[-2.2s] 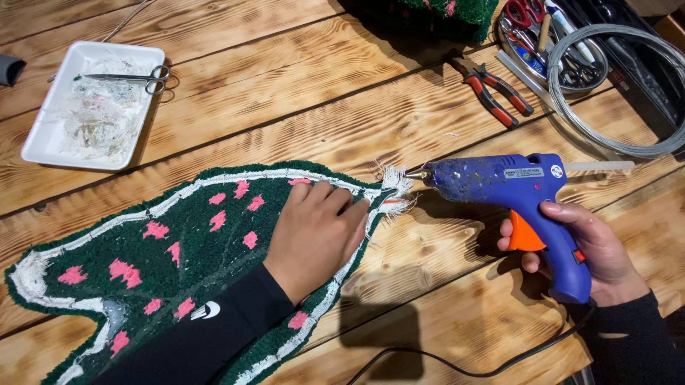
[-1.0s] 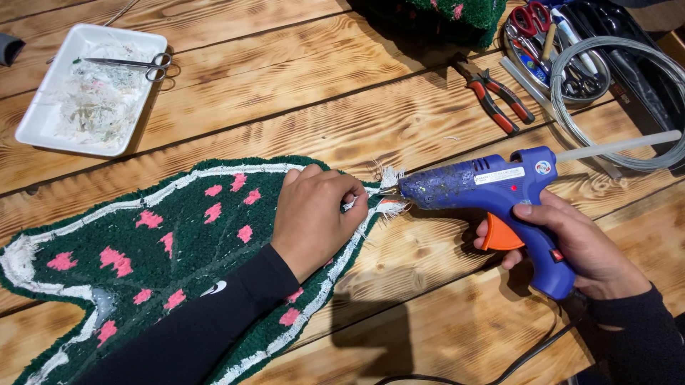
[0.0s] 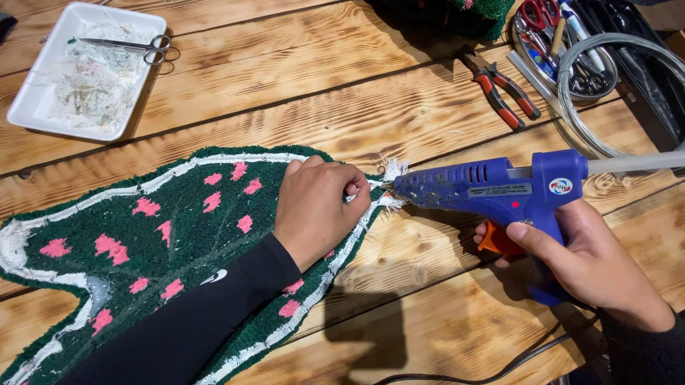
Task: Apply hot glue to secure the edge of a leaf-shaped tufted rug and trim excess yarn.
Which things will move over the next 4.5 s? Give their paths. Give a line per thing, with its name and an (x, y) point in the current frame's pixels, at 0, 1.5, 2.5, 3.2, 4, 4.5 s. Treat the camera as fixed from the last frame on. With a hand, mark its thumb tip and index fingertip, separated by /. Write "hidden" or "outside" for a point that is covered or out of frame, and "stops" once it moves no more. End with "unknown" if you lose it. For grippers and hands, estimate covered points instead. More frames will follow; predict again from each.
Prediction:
blue hot glue gun: (507, 195) (537, 188) (546, 174) (518, 194) (487, 174) (463, 169)
green leaf-shaped tufted rug with white border: (180, 244) (187, 241) (192, 248) (169, 267) (135, 296) (111, 249)
left hand: (363, 190)/(357, 197) (368, 222)/(377, 193) (391, 215)/(389, 212) (372, 271)/(372, 260) (327, 295)/(324, 273) (281, 296)/(290, 270)
right hand: (513, 226)/(502, 195) (548, 211)/(527, 188) (570, 201)/(528, 193) (542, 214)/(506, 201) (518, 191)/(486, 185) (491, 181)/(460, 193)

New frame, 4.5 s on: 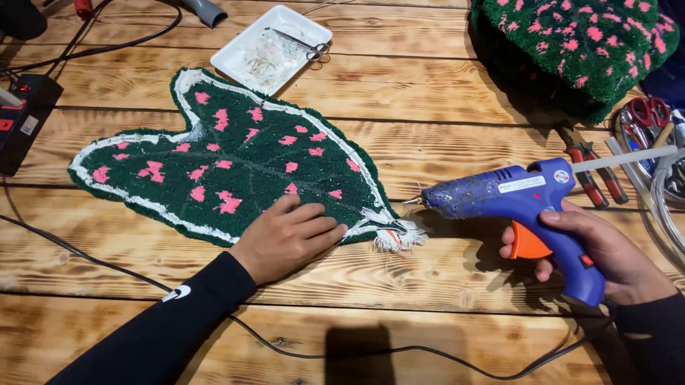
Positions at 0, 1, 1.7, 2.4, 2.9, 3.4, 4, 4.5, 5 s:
blue hot glue gun: (519, 199) (501, 204) (491, 205) (492, 203) (491, 197) (495, 203) (497, 205) (500, 208) (518, 209)
green leaf-shaped tufted rug with white border: (238, 163) (231, 160) (227, 158) stops
left hand: (329, 245)/(343, 227) (378, 244)/(382, 234) (378, 237)/(369, 246) (373, 236)/(370, 243) (372, 243)/(374, 241) (372, 245)/(373, 244) (371, 244)/(369, 247) (369, 246)/(371, 245) (365, 248)/(374, 240)
right hand: (543, 215)/(510, 222) (527, 222)/(497, 216) (514, 222)/(491, 212) (510, 222)/(502, 211) (511, 218)/(502, 209) (515, 226)/(507, 213) (517, 227)/(507, 221) (522, 230)/(511, 219) (540, 231)/(514, 208)

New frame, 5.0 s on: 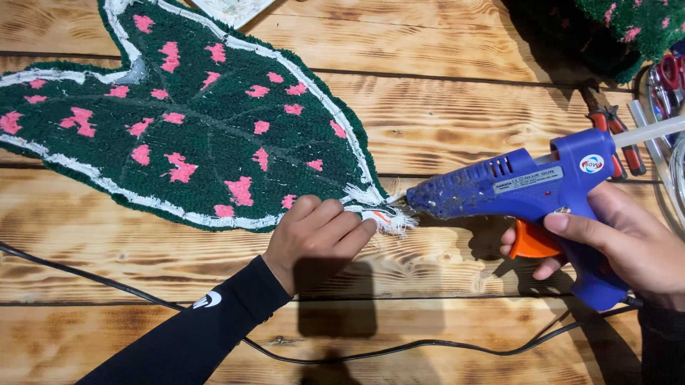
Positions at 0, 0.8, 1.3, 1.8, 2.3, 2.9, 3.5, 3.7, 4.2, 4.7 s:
blue hot glue gun: (528, 192) (518, 202) (516, 207) (518, 243) (527, 236) (519, 225) (519, 229) (518, 227) (559, 229) (547, 186)
left hand: (359, 232)/(369, 224) (353, 240)/(366, 230) (355, 234)/(365, 230) (356, 231)/(365, 227) (356, 230)/(363, 226) (356, 233)/(364, 227) (355, 233)/(363, 225) (354, 233)/(365, 224) (353, 234)/(365, 223) (368, 213)/(366, 203)
right hand: (551, 218)/(523, 191) (541, 225)/(510, 206) (540, 233)/(520, 206) (535, 298)/(522, 257) (544, 288)/(529, 249) (536, 275)/(518, 232) (538, 279)/(527, 235) (534, 277)/(514, 239) (578, 273)/(570, 232) (575, 214)/(525, 208)

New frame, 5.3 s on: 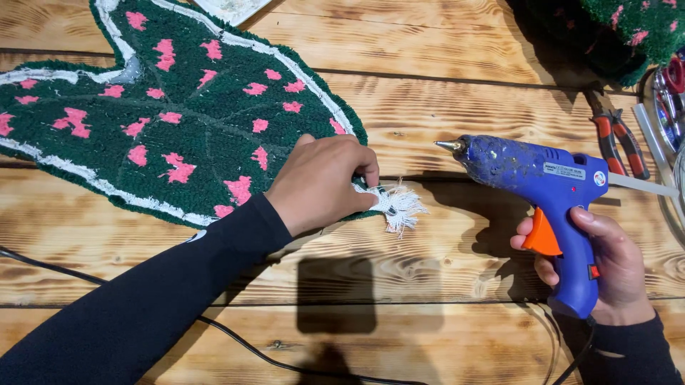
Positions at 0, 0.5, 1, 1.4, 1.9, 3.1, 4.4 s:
blue hot glue gun: (552, 182) (547, 183) (546, 183) (546, 184) (548, 186) (546, 188) (572, 183)
green leaf-shaped tufted rug with white border: (187, 125) (192, 120) (191, 122) (192, 119) (192, 119) (193, 112) (197, 131)
left hand: (375, 200)/(364, 188) (373, 211)/(375, 206) (370, 209)/(372, 201) (375, 203)/(379, 198) (382, 202)/(380, 196) (376, 189)/(376, 161) (358, 193)/(348, 174)
right hand: (583, 209)/(533, 203) (578, 209)/(532, 207) (577, 209)/(527, 204) (576, 211)/(525, 206) (579, 214)/(527, 211) (578, 214)/(526, 209) (621, 290)/(545, 206)

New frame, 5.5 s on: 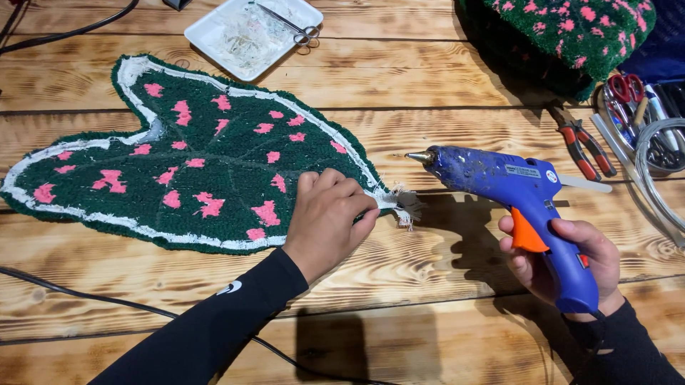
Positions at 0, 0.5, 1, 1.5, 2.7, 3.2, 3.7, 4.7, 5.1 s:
blue hot glue gun: (516, 187) (513, 186) (510, 188) (536, 191) (481, 211) (482, 211) (484, 210) stops
green leaf-shaped tufted rug with white border: (209, 164) (210, 156) (212, 155) (212, 159) (218, 152) (218, 150) (212, 152) (204, 153) (203, 153)
left hand: (376, 214)/(371, 212) (378, 210)/(374, 207) (385, 208)/(374, 209) (389, 213)/(384, 213) (394, 202)/(402, 178) (390, 202)/(391, 184) (383, 191)/(387, 178) (375, 195)/(377, 186) (376, 192)/(372, 188)
right hand: (561, 221)/(510, 212) (558, 219)/(507, 214) (555, 221)/(506, 216) (538, 243)/(510, 198) (495, 256)/(480, 214) (494, 254)/(482, 214) (493, 254)/(486, 213) (494, 252)/(492, 212) (494, 250)/(494, 211)

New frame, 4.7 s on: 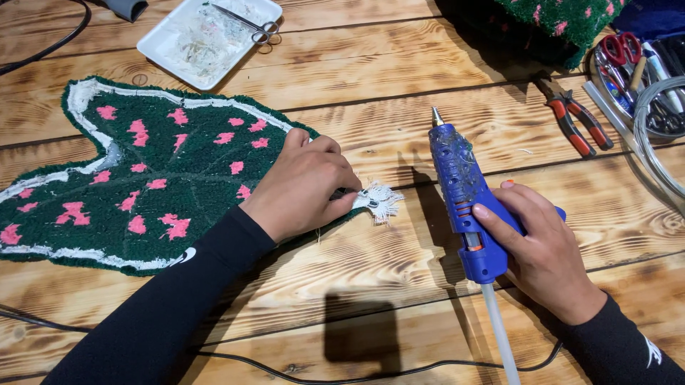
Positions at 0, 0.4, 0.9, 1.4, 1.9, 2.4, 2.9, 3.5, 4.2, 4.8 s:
blue hot glue gun: (470, 203) (471, 203) (472, 201) (472, 204) (474, 203) (476, 204) (469, 209) (486, 215) (497, 213) (519, 179)
left hand: (353, 202)/(355, 192) (354, 198)/(351, 194) (360, 200)/(346, 198) (352, 195)/(354, 182) (345, 193)/(332, 197) (347, 195)/(339, 201) (354, 196)/(338, 197) (357, 202)/(343, 202) (358, 201)/(349, 200) (361, 202)/(353, 205)
right hand: (483, 245)/(474, 207) (483, 243)/(476, 206) (481, 245)/(477, 205) (484, 245)/(478, 207) (480, 245)/(479, 207) (478, 248)/(481, 208) (490, 243)/(466, 221) (487, 248)/(504, 218) (498, 241)/(520, 203) (502, 218)/(490, 190)

